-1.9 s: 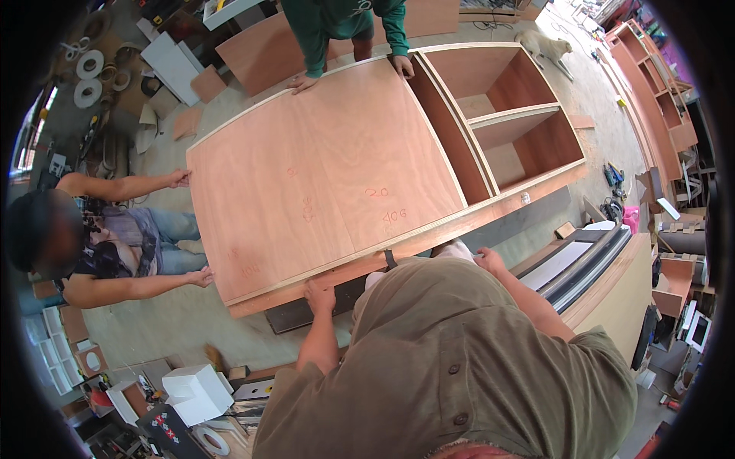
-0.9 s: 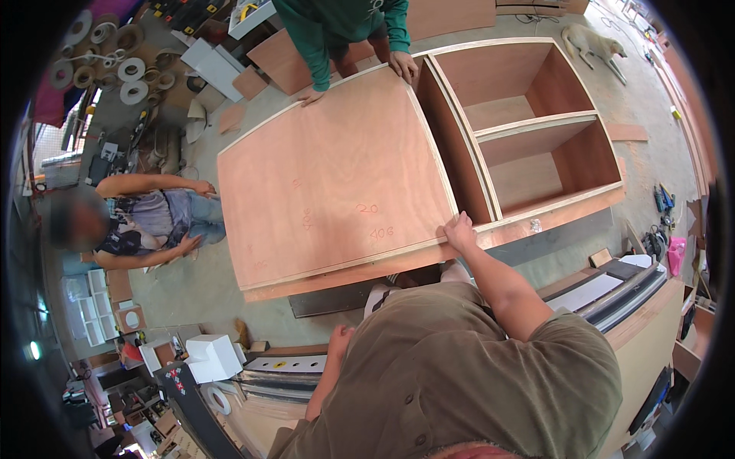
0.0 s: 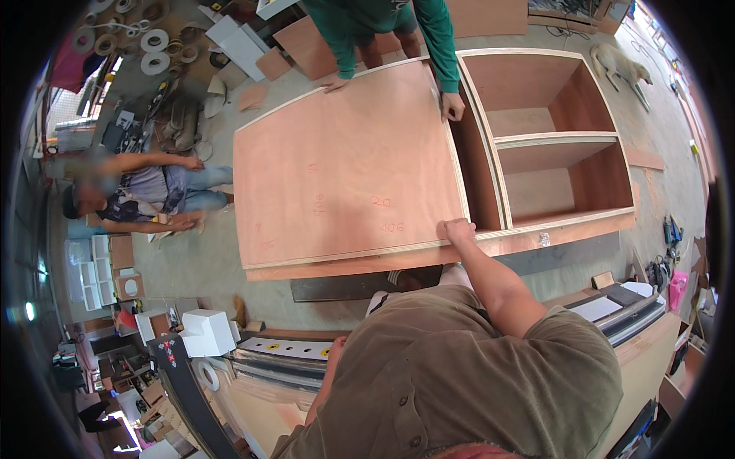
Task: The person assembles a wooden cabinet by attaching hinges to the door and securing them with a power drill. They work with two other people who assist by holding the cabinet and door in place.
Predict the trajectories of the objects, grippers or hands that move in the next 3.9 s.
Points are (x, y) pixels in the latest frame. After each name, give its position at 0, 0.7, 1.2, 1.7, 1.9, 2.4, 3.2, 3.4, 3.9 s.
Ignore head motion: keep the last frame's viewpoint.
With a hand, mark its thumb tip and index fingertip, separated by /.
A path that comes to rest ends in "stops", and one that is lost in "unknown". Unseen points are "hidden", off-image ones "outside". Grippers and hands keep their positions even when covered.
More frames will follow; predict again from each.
left hand: (352, 342)/(345, 337) (354, 326)/(346, 320) (362, 331)/(354, 329) (345, 306)/(345, 309) (316, 290)/(317, 295) (109, 333)/(108, 319) (112, 349)/(111, 337) stops
right hand: (448, 224)/(459, 225) (458, 226)/(464, 221) (457, 227)/(461, 228) (476, 240)/(483, 230) (467, 281)/(475, 274) (425, 325)/(438, 315) (417, 314)/(430, 309) stops

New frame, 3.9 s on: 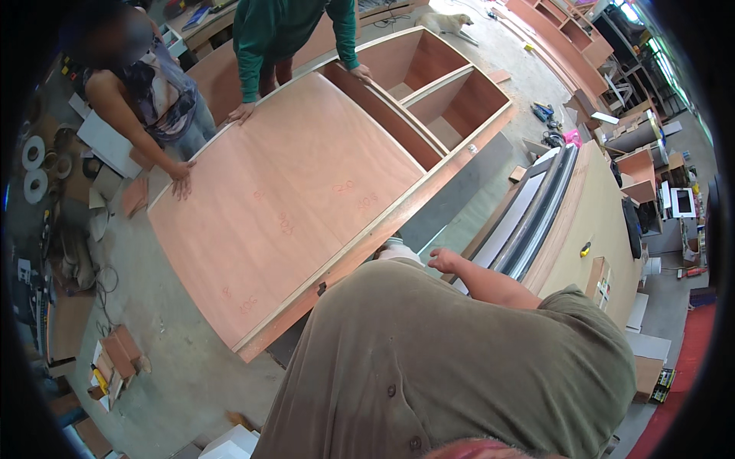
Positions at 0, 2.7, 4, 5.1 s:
plywood cabinet door: (327, 149) (327, 149) (281, 166) (279, 169)
right hand: (428, 265)/(431, 256) (436, 166)/(427, 168) (436, 222)/(433, 218) (440, 234)/(438, 232)

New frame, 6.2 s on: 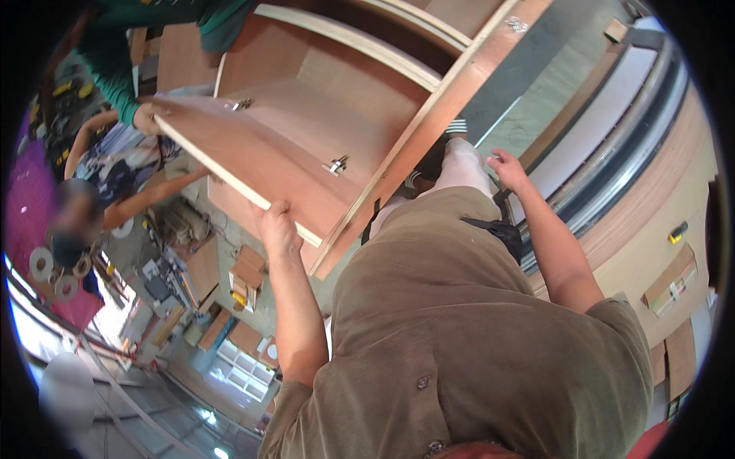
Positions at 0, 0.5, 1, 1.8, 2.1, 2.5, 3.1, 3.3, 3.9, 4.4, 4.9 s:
plywood cabinet door: (258, 163) (258, 151) (250, 138) (251, 149) (251, 148) (240, 133) (250, 129) (246, 128) (246, 145) stops
yellow and black screwdriver: (679, 232) (679, 232) (679, 232) (695, 222) (646, 92) (386, 50) (364, 27) (350, 31) (242, 87) stops
left hand: (285, 203)/(271, 187) (274, 179)/(245, 163) (288, 176)/(260, 152) (290, 200)/(261, 178) (289, 195)/(253, 183) (320, 200)/(276, 196) (322, 195)/(287, 188) (321, 197)/(289, 189) (315, 208)/(282, 194) stops
right hand: (487, 159)/(492, 151) (494, 168)/(492, 168) (583, 245)/(586, 241) (683, 214)/(682, 225) (633, 101)/(638, 90) (407, 55)/(402, 36) (371, 39)/(371, 21) (356, 42)/(354, 24) (468, 86)/(473, 76) (530, 111)/(537, 107) (526, 112)/(531, 109)

